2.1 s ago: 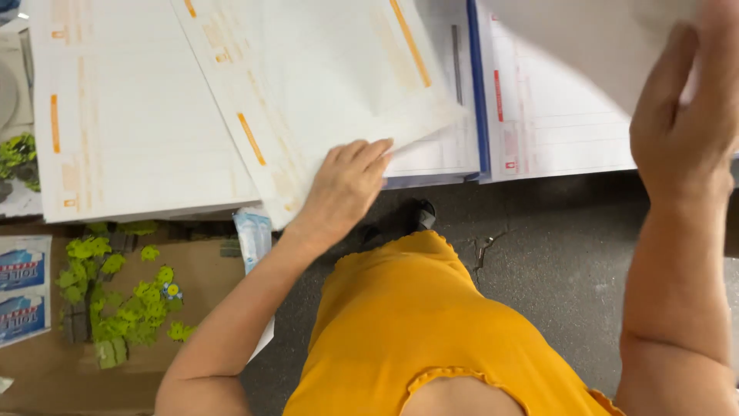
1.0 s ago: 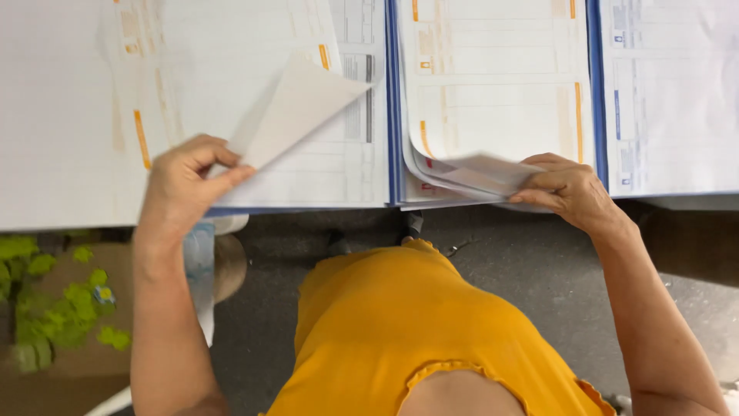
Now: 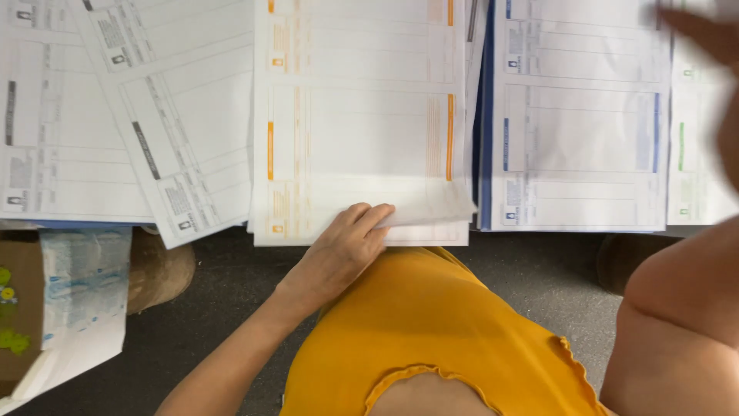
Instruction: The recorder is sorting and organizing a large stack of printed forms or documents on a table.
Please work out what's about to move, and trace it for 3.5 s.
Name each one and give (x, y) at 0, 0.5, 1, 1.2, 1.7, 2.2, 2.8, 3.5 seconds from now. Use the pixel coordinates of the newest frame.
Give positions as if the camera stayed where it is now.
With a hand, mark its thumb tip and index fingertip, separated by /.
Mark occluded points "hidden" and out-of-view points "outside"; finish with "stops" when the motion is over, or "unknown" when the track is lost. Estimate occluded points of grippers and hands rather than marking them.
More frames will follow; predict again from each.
set of printed forms with orange top sheet: (360, 104) (348, 127) (312, 134) (324, 141) (526, 149) (617, 128) (602, 95) outside
set of printed forms with orange top sheet: (507, 96) (599, 117) (604, 134) (611, 133) (667, 130) outside outside outside
left hand: (378, 243)/(377, 234) (355, 210)/(341, 203) (292, 148)/(276, 140) (302, 151)/(281, 131) (561, 175)/(585, 177) (603, 224)/(599, 215) (560, 183)/(545, 187) outside
right hand: (658, 67)/(656, 51) (547, 244)/(562, 212) (573, 211)/(574, 206) (585, 208)/(588, 196) (701, 136)/(705, 134) outside outside outside

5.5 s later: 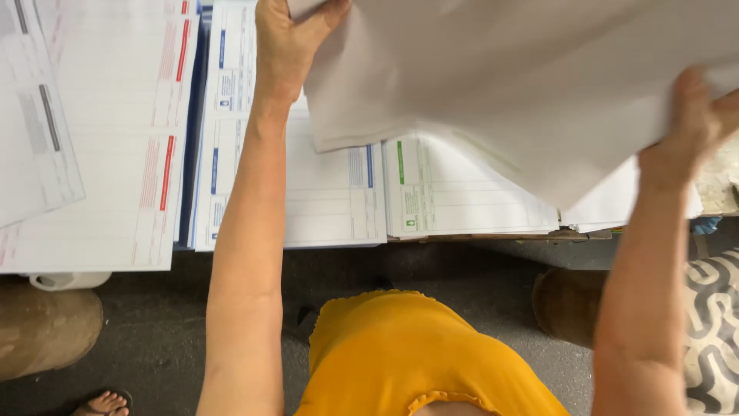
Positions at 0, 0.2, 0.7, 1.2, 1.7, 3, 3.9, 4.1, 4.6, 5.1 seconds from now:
set of printed forms with orange top sheet: (520, 75) (514, 62) (488, 82) (561, 98) (599, 120) hidden hidden hidden hidden hidden
printed form with gray bars: (32, 121) (32, 121) (32, 121) (32, 121) (32, 121) outside outside outside stops
left hand: outside (345, 19)/outside (336, 43)/(322, 7) (314, 147)/(319, 128) (232, 216)/(236, 201) outside outside outside outside outside
right hand: (658, 95)/outside (651, 112)/(722, 70) (611, 114)/(635, 89) (620, 159)/(634, 149) (625, 141)/(639, 122) outside outside outside outside unknown

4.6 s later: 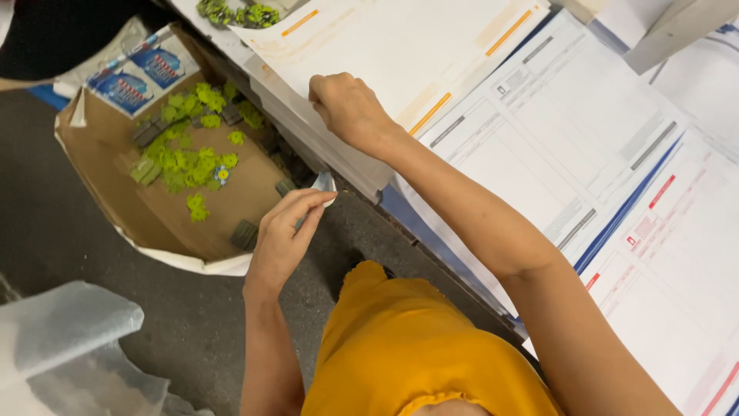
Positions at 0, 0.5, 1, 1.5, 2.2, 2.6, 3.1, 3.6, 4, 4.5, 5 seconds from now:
set of printed forms with orange top sheet: (393, 52) (474, 110) (566, 176) (549, 170) (497, 191) (513, 206) (659, 327) (671, 346) (664, 348) (696, 377) outside
set of printed forms with orange top sheet: hidden (377, 92) (414, 56) (374, 45) (376, 64) (402, 75) (506, 173) (485, 160) (508, 198) (587, 280) (646, 359)
left hand: (320, 209)/(329, 195) (330, 167)/(354, 139) (326, 126)/(329, 120) (291, 39)/(291, 12) (352, 69)/(376, 38) (390, 137)/(426, 146) (454, 287)/(471, 280) (409, 211)/(413, 208) (448, 248)/(466, 224) (548, 364)/(575, 374) outside

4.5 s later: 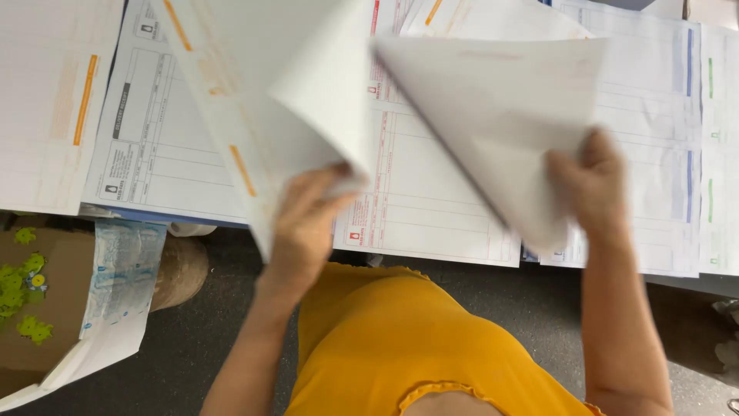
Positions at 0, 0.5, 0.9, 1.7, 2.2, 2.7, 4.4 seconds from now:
set of printed forms with orange top sheet: (502, 116) (710, 69) (667, 104) (671, 161) (678, 162) outside outside
set of printed forms with orange top sheet: (283, 92) (436, 130) (458, 136) (499, 143) (634, 134) (687, 151) outside
left hand: (339, 196)/(358, 186) (440, 254)/(440, 253) (449, 210)/(435, 208) (504, 108)/(480, 123) (628, 166)/(694, 139) (666, 260)/(680, 245) outside
right hand: (561, 155)/(566, 131) (735, 158)/(719, 153) outside/(720, 184) (660, 222)/(673, 223) (728, 195)/(729, 169) outside outside

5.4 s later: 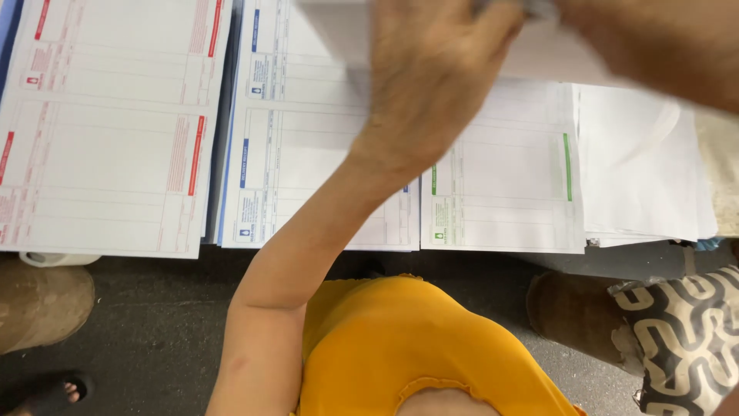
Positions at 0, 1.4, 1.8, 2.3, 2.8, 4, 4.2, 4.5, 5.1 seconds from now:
set of printed forms with orange top sheet: (508, 40) (532, 69) (569, 129) (627, 157) hidden hidden hidden hidden hidden
left hand: (506, 38)/(508, 18) (346, 50)/outside (362, 125)/(365, 91) (352, 183)/(351, 157) (109, 285)/(108, 268) outside outside outside outside
right hand: (565, 111)/(566, 40) (608, 142)/(655, 114) (621, 200)/(637, 190) (624, 222)/(648, 218) (373, 149)/(365, 133) outside outside outside outside

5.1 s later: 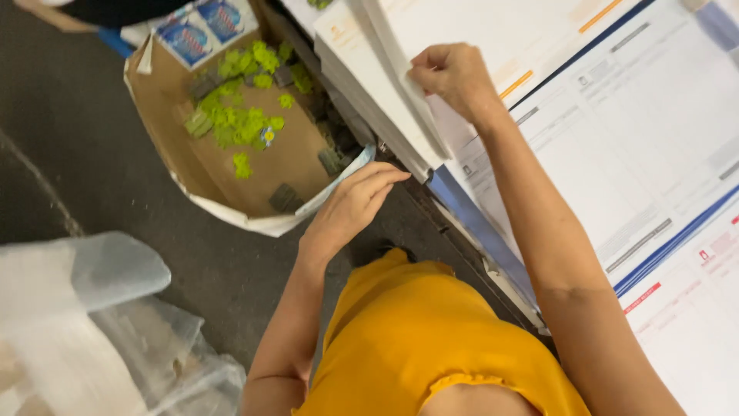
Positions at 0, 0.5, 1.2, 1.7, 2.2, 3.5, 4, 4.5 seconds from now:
set of printed forms with orange top sheet: (497, 35) (511, 60) (621, 191) (601, 162) (590, 176) (722, 387) outside hidden
set of printed forms with orange top sheet: hidden (409, 39) (461, 25) outside (464, 12) (558, 192) (716, 295) outside
left hand: (390, 187)/(403, 174) (371, 96)/(395, 72) (375, 69)/(379, 64) outside (411, 58)/(437, 35) (476, 194)/(479, 184) (607, 321)/(643, 306) outside
right hand: (413, 70)/(415, 67) (565, 21)/(566, 29) (489, 252)/(507, 234) (504, 241)/(509, 235) (515, 243)/(518, 241) outside outside outside

